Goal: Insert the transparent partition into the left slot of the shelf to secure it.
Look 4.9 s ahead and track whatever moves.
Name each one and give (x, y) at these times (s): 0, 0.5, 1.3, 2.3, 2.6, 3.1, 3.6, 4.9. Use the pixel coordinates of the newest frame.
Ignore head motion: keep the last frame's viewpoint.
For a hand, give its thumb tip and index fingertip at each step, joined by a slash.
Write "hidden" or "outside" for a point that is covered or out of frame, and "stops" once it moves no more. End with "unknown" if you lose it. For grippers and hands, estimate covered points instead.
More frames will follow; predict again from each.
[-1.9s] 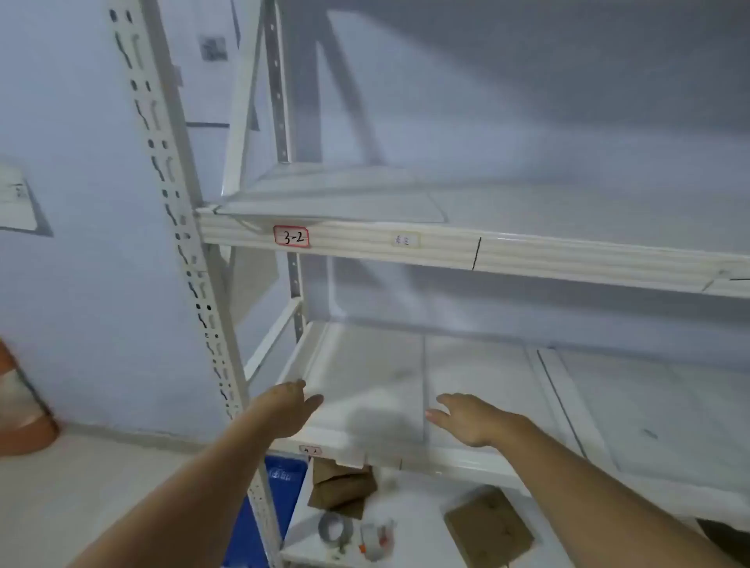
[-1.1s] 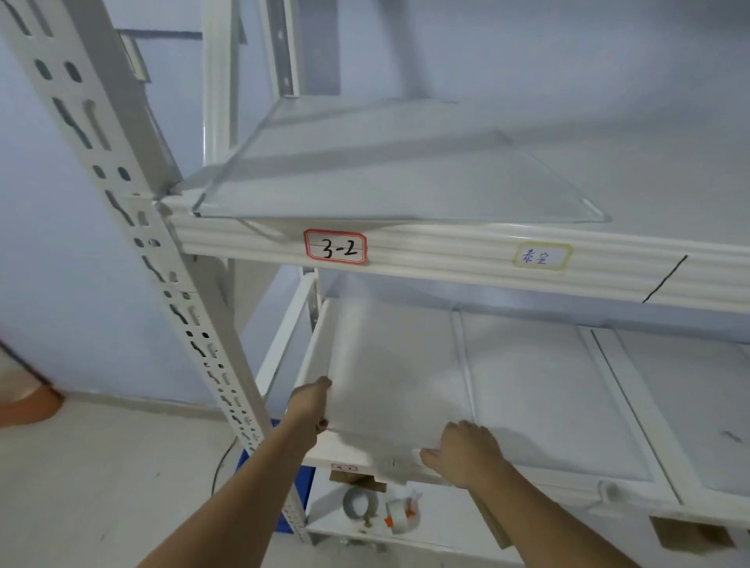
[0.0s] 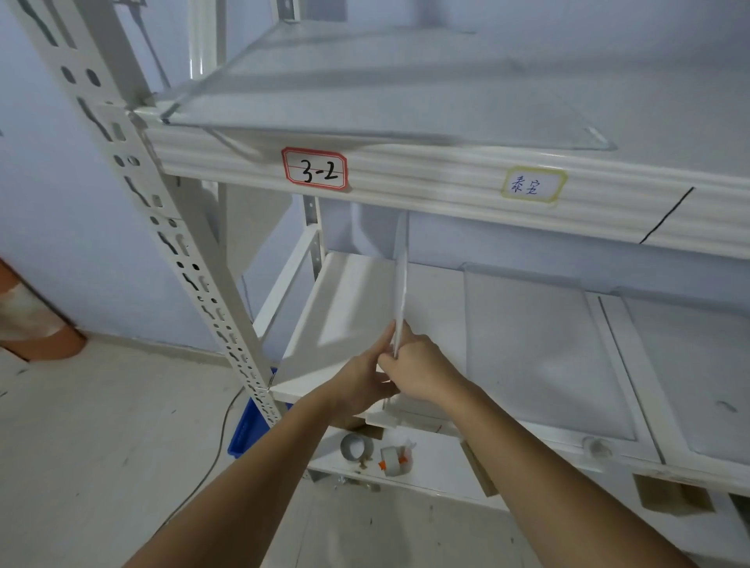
transparent plastic partition: (402, 305) (404, 296) (415, 305) (403, 301) (405, 301) (402, 308) (404, 306) (435, 314)
white plastic partition clip: (384, 417) (384, 417) (384, 417) (384, 417) (384, 417) (384, 417) (381, 417) (414, 422)
left hand: (401, 385)/(401, 323) (395, 385)/(399, 320) (396, 394)/(396, 361) (388, 388)/(388, 377) (393, 385)/(389, 383) (374, 402)/(370, 398) (374, 399)/(381, 421) (408, 410)/(418, 427)
right hand: (385, 351)/(391, 322) (383, 352)/(390, 338) (393, 352)/(396, 356) (387, 347)/(388, 356) (388, 351)/(390, 358) (409, 399)/(411, 395) (384, 402)/(375, 412) (420, 413)/(409, 419)

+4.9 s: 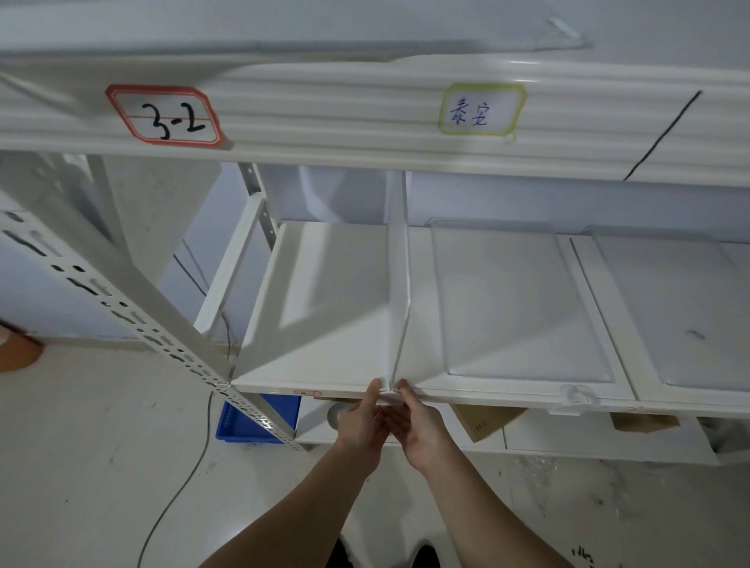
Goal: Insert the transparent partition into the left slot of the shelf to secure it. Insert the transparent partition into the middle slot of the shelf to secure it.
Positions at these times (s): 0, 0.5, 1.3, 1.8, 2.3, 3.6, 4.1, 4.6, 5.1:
transparent plastic partition: (398, 281) (428, 279) (437, 280) stops
transparent plastic partition: (513, 301) (513, 301) (513, 301) (514, 302) (543, 282) (593, 273) (607, 278) (601, 276) (595, 286)
white plastic partition clip: (389, 395) (414, 396) stops
left hand: (381, 384)/(395, 399) (409, 386)/(419, 400) (421, 420)/(435, 423) (487, 361)/(457, 352) (537, 300)/(559, 307) (616, 362)/(587, 349) (613, 368)/(596, 353) (610, 365)/(586, 347) (624, 375)/(608, 369)
right hand: (394, 385)/(384, 392) (420, 386)/(409, 395) (527, 393)/(519, 399) (548, 392)/(565, 375) (570, 352)/(584, 354) (668, 338)/(647, 338) (666, 332)/(658, 351) (655, 332)/(643, 347) (642, 344)/(625, 351)

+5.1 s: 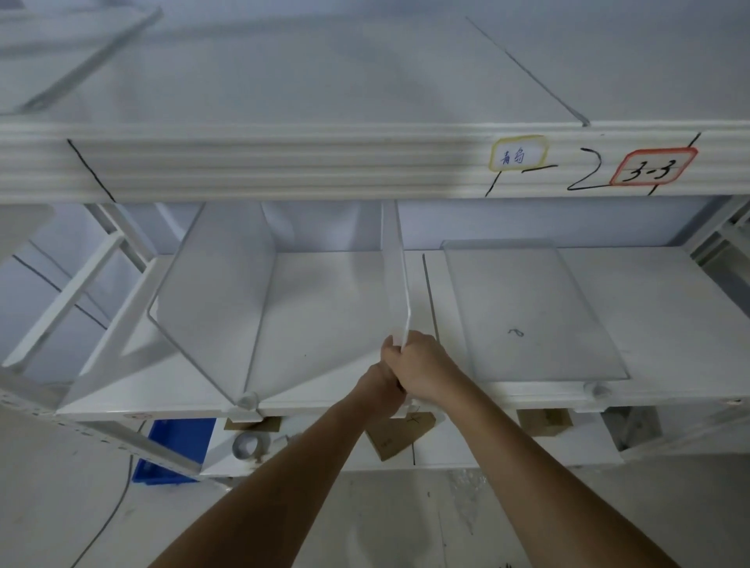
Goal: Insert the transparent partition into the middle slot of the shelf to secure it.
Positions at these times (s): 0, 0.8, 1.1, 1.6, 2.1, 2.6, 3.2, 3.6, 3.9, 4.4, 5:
transparent plastic partition: (396, 293) (394, 295) (395, 297) (393, 296) (397, 300) (432, 297) (453, 300) (453, 297) (454, 288) stops
white plastic partition clip: (393, 405) (393, 405) (390, 406) (392, 407) (398, 406) (429, 407) (447, 405) stops
left hand: (409, 371)/(407, 367) (377, 401)/(373, 398) (378, 396)/(382, 432) (386, 393)/(394, 409) (392, 392)/(404, 414) (423, 395)/(436, 409) (441, 393)/(450, 407) (448, 394)/(435, 383) (446, 392)/(444, 405) (411, 397)/(412, 409) (439, 407)/(420, 386)
right hand: (388, 339)/(392, 348) (413, 406)/(412, 414) (394, 393)/(388, 418) (401, 396)/(390, 406) (407, 397)/(398, 405) (439, 397)/(425, 407) (460, 397)/(445, 406) (460, 398)/(448, 410) (460, 397)/(446, 410) (551, 408)/(552, 397) (595, 419)/(594, 393)

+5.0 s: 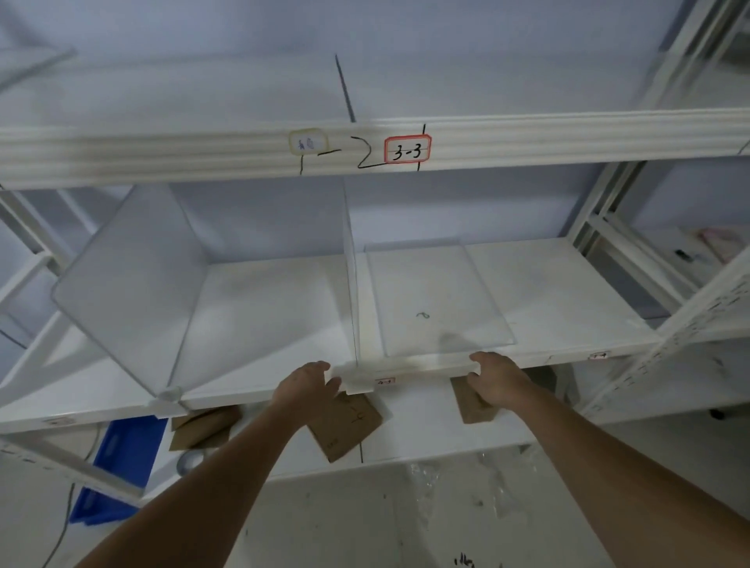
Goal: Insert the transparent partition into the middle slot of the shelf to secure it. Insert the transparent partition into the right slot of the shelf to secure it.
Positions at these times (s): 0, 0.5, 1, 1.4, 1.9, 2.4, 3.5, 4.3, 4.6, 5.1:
transparent plastic partition: (434, 299) (434, 299) (435, 301) (434, 286) (477, 268) stops
left hand: (338, 375)/(326, 363) (398, 378)/(389, 384) (425, 353)/(394, 343) (407, 303)/(409, 308) (486, 275)/(489, 260) (521, 324)/(498, 271) (517, 311)/(494, 291) (508, 314)/(502, 313) (503, 319)/(497, 318) (509, 323)/(507, 325)
right hand: (470, 372)/(474, 354) (503, 349)/(499, 334) (497, 352)/(505, 350) (491, 343)/(505, 345) (504, 297)/(502, 281) (506, 293)/(500, 278) (505, 280)/(503, 288) (510, 284)/(505, 291) stops

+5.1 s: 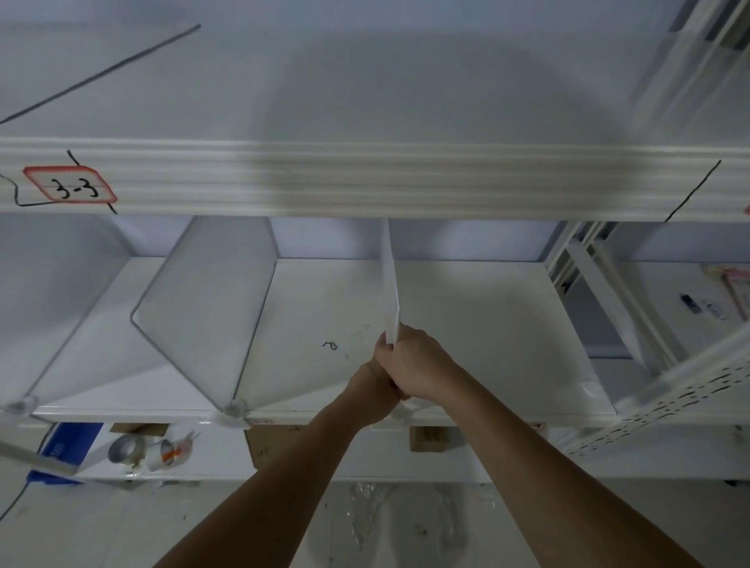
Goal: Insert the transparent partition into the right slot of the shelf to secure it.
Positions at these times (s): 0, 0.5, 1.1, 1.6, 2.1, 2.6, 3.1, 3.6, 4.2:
transparent plastic partition: (391, 305) (396, 309) (392, 313) (394, 318) (392, 320) (394, 313) (416, 316) (447, 315) (470, 312)
white plastic partition clip: (389, 415) (389, 415) (389, 415) (389, 417) (387, 420) (391, 416) (412, 418) (439, 418) (461, 417)
left hand: (399, 379)/(400, 380) (401, 388)/(400, 372) (381, 425)/(379, 446) (386, 411)/(390, 420) (388, 410)/(390, 427) (388, 410)/(397, 420) (410, 408)/(419, 420) (437, 407)/(447, 418) (458, 407)/(464, 417)
right hand: (383, 339)/(390, 348) (386, 348)/(392, 342) (411, 428)/(407, 440) (396, 407)/(387, 417) (397, 410)/(390, 416) (403, 410)/(396, 417) (425, 411)/(416, 418) (452, 413)/(443, 420) (473, 414)/(462, 425)

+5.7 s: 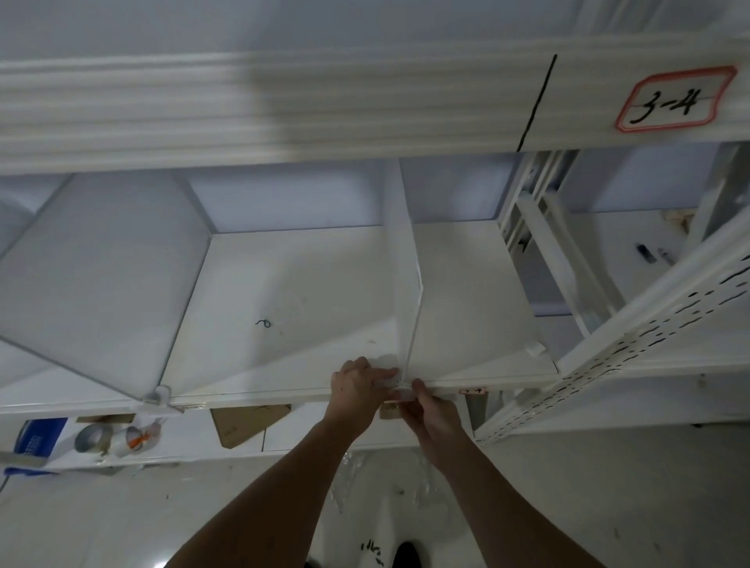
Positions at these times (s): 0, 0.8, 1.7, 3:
transparent plastic partition: (100, 279) (100, 279) (100, 279) (123, 298)
left hand: (400, 391)/(394, 372) (410, 386)/(399, 365) (124, 416)/(112, 401) (154, 422)/(158, 394)
right hand: (412, 384)/(403, 386) (398, 342)/(401, 338) (232, 417)/(236, 416) (136, 373)/(147, 377)

